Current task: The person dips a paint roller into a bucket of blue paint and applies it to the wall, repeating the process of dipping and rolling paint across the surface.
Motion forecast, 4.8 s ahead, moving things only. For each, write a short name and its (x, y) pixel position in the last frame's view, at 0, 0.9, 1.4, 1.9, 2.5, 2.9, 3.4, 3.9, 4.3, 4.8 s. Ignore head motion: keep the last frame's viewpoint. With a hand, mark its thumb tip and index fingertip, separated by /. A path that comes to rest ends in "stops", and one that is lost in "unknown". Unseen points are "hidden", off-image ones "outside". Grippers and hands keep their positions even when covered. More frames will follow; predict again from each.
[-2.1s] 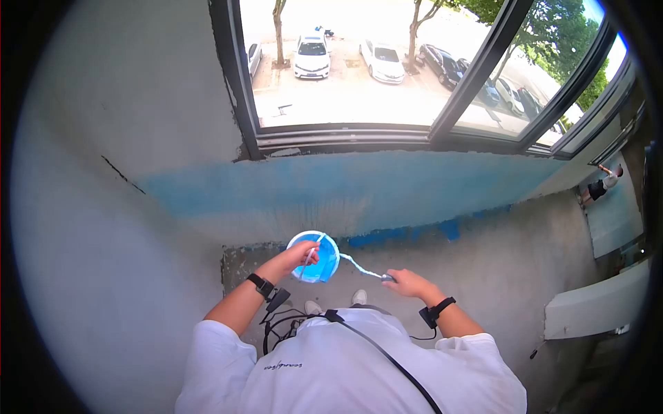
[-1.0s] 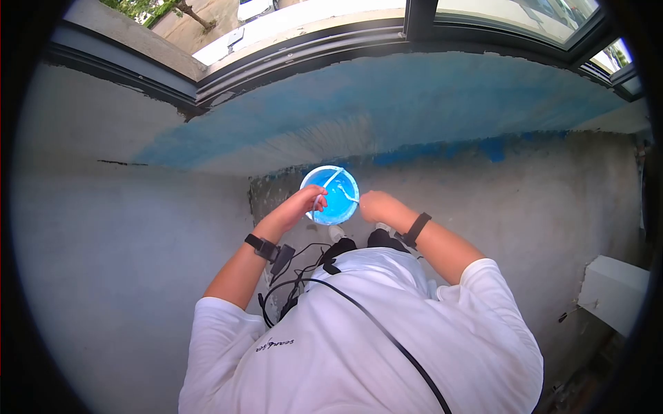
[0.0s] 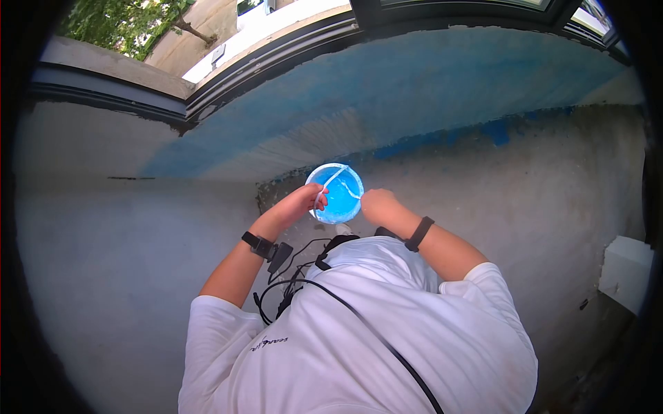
white bucket of blue paint: (335, 193) (319, 197) (289, 197) (252, 210) (236, 216) (246, 214) (268, 199) (265, 223) (260, 290) (272, 294)
small paint roller: (350, 193) (336, 194) (328, 202) (305, 210) (285, 216) (289, 211) (329, 175) (368, 112) (365, 119) (364, 119)
left hand: (319, 187)/(328, 194) (301, 189)/(311, 196) (271, 185)/(286, 191) (242, 189)/(258, 194) (228, 197)/(244, 201) (241, 195)/(256, 199) (249, 191)/(260, 196) (236, 233)/(246, 235) (229, 298)/(241, 299) (240, 308)/(251, 308)
right hand: (372, 209)/(371, 209) (367, 205)/(368, 201) (360, 215)/(358, 223) (340, 225)/(331, 232) (317, 230)/(311, 238) (317, 225)/(320, 230) (357, 199)/(359, 202) (373, 129)/(374, 131) (367, 124)/(367, 126) (367, 125)/(367, 127)

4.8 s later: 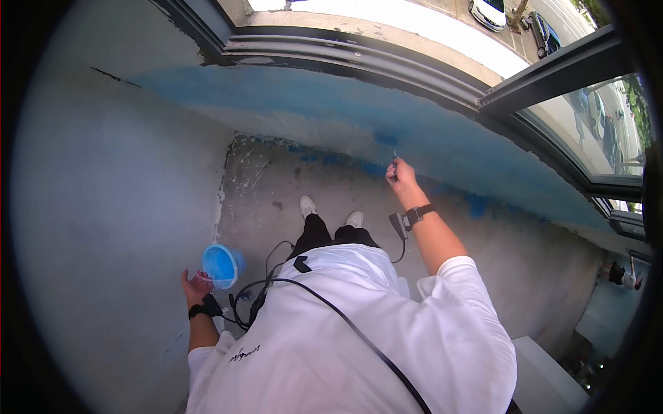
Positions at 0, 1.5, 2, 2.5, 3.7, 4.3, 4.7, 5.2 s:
white bucket of blue paint: (222, 266) (208, 247) (212, 235) (217, 249) (217, 227) (204, 231) (197, 220) (187, 188)
small paint roller: (395, 152) (446, 165) (439, 169) (447, 170) (430, 172) (370, 147) (380, 146) (366, 147)
left hand: (185, 270)/(196, 273) (168, 248)/(182, 253) (164, 246)/(180, 249) (165, 256)/(183, 257) (166, 234)/(183, 235) (166, 234)/(179, 236) (169, 219)/(179, 223) (159, 191)/(169, 195)
right hand: (394, 160)/(392, 161) (446, 184)/(444, 187) (439, 183)/(438, 184) (443, 177)/(441, 179) (431, 192)/(429, 193) (372, 149)/(368, 153) (386, 170)/(378, 173) (369, 166)/(362, 170)

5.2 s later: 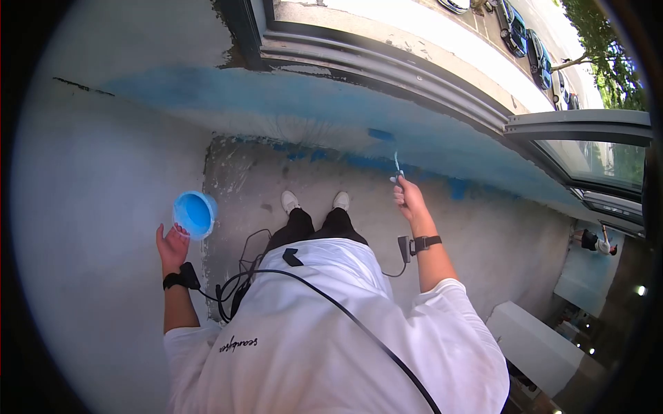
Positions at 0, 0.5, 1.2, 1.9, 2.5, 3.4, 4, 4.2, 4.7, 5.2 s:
white bucket of blue paint: (195, 214) (200, 231) (208, 212) (334, 192) (430, 220) (436, 234) (442, 237) (441, 238) (442, 241) (447, 242)
small paint roller: (396, 158) (375, 153) (400, 171) (424, 200) (425, 225) (420, 227) (424, 232) (424, 232) (429, 234) (433, 247)
left hand: (161, 224)/(174, 226) (167, 233)/(181, 236) (186, 203)/(194, 212) (318, 174)/(319, 185) (430, 206)/(424, 214) (439, 226)/(431, 230) (445, 229)/(435, 232) (444, 229)/(437, 234) (446, 231)/(437, 234) (451, 232)/(443, 236)
right hand: (400, 177)/(392, 180) (376, 159)/(372, 164) (408, 205)/(412, 201) (438, 239)/(438, 233) (434, 246)/(432, 245) (423, 249)/(423, 251) (426, 251)/(426, 255) (427, 254)/(425, 255) (433, 258)/(435, 255) (438, 270)/(435, 271)

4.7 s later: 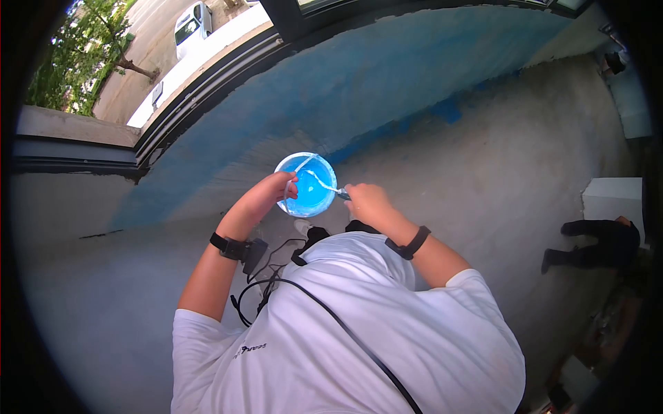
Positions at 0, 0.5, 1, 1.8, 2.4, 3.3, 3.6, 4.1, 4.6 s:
white bucket of blue paint: (306, 184) (314, 181) (319, 177) (289, 182) (209, 224) (229, 319) (256, 341) (268, 342) (259, 343)
small paint roller: (321, 183) (337, 192) (343, 191) (322, 186) (259, 180) (263, 151) (266, 146) (273, 144) (272, 133)
left hand: (289, 174)/(298, 181) (296, 171)/(304, 179) (301, 167)/(309, 175) (264, 170)/(275, 177) (190, 217)/(201, 220) (216, 329)/(222, 329) (240, 359)/(248, 356) (251, 371)/(259, 364) (245, 370)/(252, 365)
right hand: (350, 203)/(354, 198) (365, 212)/(371, 214) (366, 207)/(373, 217) (355, 207)/(361, 213) (281, 206)/(287, 203) (270, 154)/(270, 159) (275, 153)/(273, 158) (278, 148)/(277, 153) (283, 144)/(281, 149)

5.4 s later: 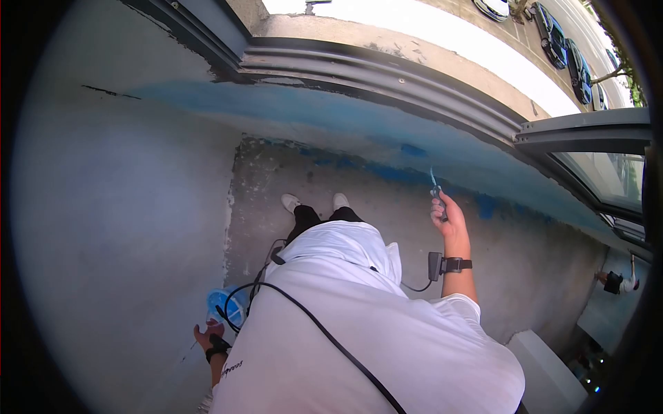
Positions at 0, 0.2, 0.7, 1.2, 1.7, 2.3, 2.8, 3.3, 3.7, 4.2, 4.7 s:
white bucket of blue paint: (226, 307) (228, 308) (230, 318) (233, 317) (228, 310) (235, 318) (243, 323) (240, 328) (245, 328) (251, 333) (246, 329)
small paint roller: (431, 172) (414, 168) (413, 168) (411, 168) (423, 175) (385, 162) (367, 156) (362, 152) stops
left hand: (195, 324)/(207, 322) (196, 326)/(209, 323) (197, 338)/(209, 335) (201, 337)/(213, 333) (197, 331)/(208, 328) (207, 339)/(219, 334) (217, 349)/(228, 342) (215, 351)/(225, 347) (220, 356)/(230, 351) (228, 360)/(238, 357) (218, 350)/(224, 345)
right hand: (441, 192)/(434, 193) (418, 180)/(415, 183) (419, 181)/(415, 184) (414, 177)/(411, 180) (423, 200)/(419, 200) (393, 178)/(388, 183) (364, 158)/(363, 162) (364, 161)/(360, 167) (357, 155)/(356, 160) (370, 165)/(365, 170) (361, 162)/(359, 168)

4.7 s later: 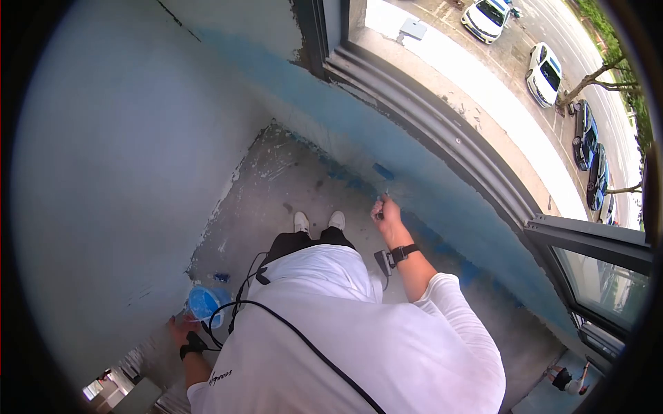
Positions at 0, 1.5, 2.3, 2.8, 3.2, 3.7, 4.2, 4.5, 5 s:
white bucket of blue paint: (207, 304) (214, 179) (271, 189) (280, 195) (267, 203) (233, 205) (217, 185) (210, 182) (204, 177)
small paint roller: (385, 187) (321, 202) (312, 214) (316, 211) (307, 209) (289, 207) (263, 201) (257, 199) (252, 198)
left hand: (172, 314)/(179, 312) (203, 163)/(209, 172) (259, 162)/(268, 173) (285, 178)/(293, 188) (279, 188)/(287, 198) (244, 188)/(253, 202) (229, 174)/(236, 189) (218, 172)/(228, 183) (202, 161)/(219, 169)
right hand: (383, 194)/(380, 199) (320, 253)/(329, 253) (335, 253)/(343, 253) (337, 237)/(342, 247) (320, 228)/(332, 241) (298, 224)/(313, 237) (269, 219)/(284, 228) (261, 219)/(277, 221) (269, 231)/(278, 220)

